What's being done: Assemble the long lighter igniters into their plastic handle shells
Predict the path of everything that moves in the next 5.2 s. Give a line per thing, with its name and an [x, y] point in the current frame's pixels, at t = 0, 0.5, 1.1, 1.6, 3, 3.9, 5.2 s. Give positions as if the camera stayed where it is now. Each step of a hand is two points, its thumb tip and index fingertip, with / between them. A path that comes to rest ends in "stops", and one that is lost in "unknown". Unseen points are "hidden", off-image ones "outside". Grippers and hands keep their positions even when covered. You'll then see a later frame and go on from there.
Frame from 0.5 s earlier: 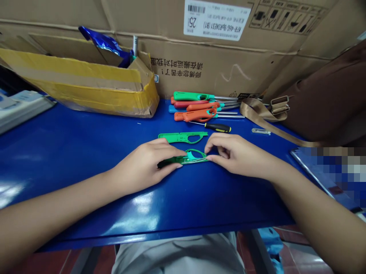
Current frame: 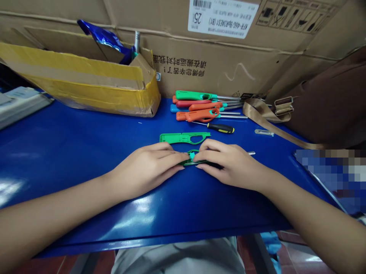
left hand: [182, 168]/[190, 159] [181, 168]/[191, 161] [182, 169]/[191, 162] [179, 170]/[191, 165] [177, 170]/[191, 163] [177, 170]/[193, 163] [177, 176]/[188, 167]
right hand: [200, 165]/[195, 163] [197, 161]/[193, 162] [198, 160]/[198, 160] [202, 163]/[209, 165] [201, 162]/[203, 161] [200, 159]/[199, 160] [210, 165]/[213, 167]

